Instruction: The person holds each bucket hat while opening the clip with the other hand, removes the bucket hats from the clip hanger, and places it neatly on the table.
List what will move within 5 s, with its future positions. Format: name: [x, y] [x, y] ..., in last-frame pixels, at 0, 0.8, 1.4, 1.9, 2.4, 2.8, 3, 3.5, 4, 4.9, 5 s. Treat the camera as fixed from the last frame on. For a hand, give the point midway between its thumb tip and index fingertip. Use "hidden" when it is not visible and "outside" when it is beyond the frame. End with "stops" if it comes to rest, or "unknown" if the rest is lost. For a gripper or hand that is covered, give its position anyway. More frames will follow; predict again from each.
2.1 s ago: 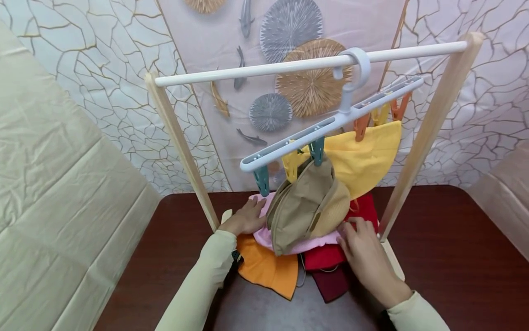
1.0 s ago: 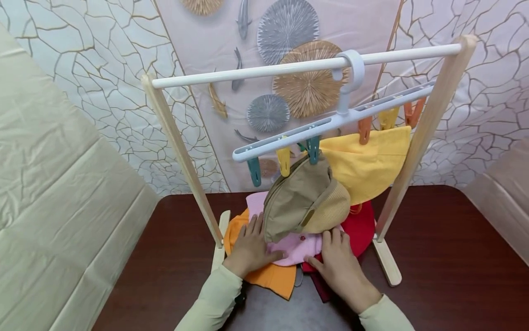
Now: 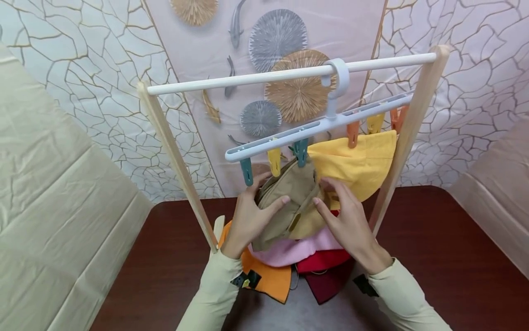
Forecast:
khaki bucket hat: [289, 204] [273, 206] [274, 207] [283, 214] [277, 209] [276, 208] [277, 210] [280, 220] [280, 210] [277, 218] [276, 218]
pale blue clip hanger: [329, 122] [329, 122] [329, 122] [329, 122] [329, 122] [329, 122] [329, 122] [297, 126] [294, 126] stops
left hand: [285, 184] [258, 184] [262, 186] [268, 168] [267, 169] [255, 174] [264, 177] [274, 148] [277, 142] [277, 146] [278, 151]
right hand: [321, 190] [318, 176] [287, 175] [283, 175] [280, 178] [281, 177] [280, 178] [282, 184] [280, 174] [282, 188] [284, 186]

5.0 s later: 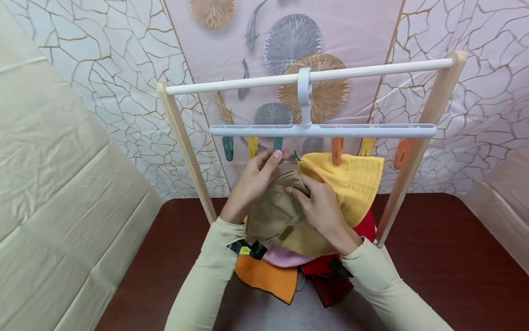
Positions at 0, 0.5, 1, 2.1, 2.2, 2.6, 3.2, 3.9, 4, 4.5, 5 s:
khaki bucket hat: [285, 219] [291, 213] [291, 214] [272, 208] [275, 208] [286, 210] [293, 211] [290, 217] [292, 218] [291, 211] [277, 205]
left hand: [288, 153] [278, 218] [267, 220] [252, 214] [254, 218] [263, 231] [268, 215] [263, 218] [265, 220] [263, 215] [247, 201]
right hand: [294, 188] [309, 189] [317, 191] [305, 229] [307, 224] [319, 209] [328, 205] [331, 214] [336, 213] [339, 203] [322, 212]

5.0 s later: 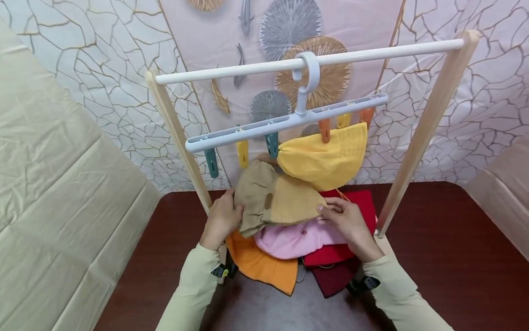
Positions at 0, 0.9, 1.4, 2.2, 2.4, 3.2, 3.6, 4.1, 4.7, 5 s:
khaki bucket hat: [276, 199] [270, 196] [268, 204] [268, 208] [262, 207] [267, 209] [261, 214] stops
yellow bucket hat: [326, 157] [326, 157] [326, 157] [326, 157] [326, 157] [326, 157] [326, 157] [347, 176] [364, 191] [366, 197]
left hand: [246, 195] [245, 191] [254, 201] [269, 201] [270, 203] [274, 203] [293, 180] [318, 157] [332, 160] [337, 146]
right hand: [323, 204] [304, 200] [303, 206] [304, 213] [299, 219] [311, 221] [351, 193] [361, 166] [365, 168] [369, 168]

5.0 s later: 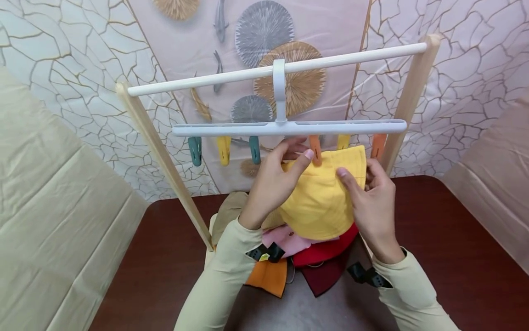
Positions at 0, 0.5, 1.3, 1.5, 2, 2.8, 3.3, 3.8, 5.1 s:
yellow bucket hat: [322, 193] [315, 203] [310, 207] [310, 211] [310, 212] [318, 219] [314, 244] [308, 254] [314, 258]
left hand: [314, 147] [318, 143] [312, 140] [307, 140] [309, 147] [282, 182] [275, 215] [280, 222] [290, 286]
right hand: [346, 166] [343, 170] [340, 179] [344, 180] [343, 184] [358, 189] [350, 200] [351, 217] [343, 248]

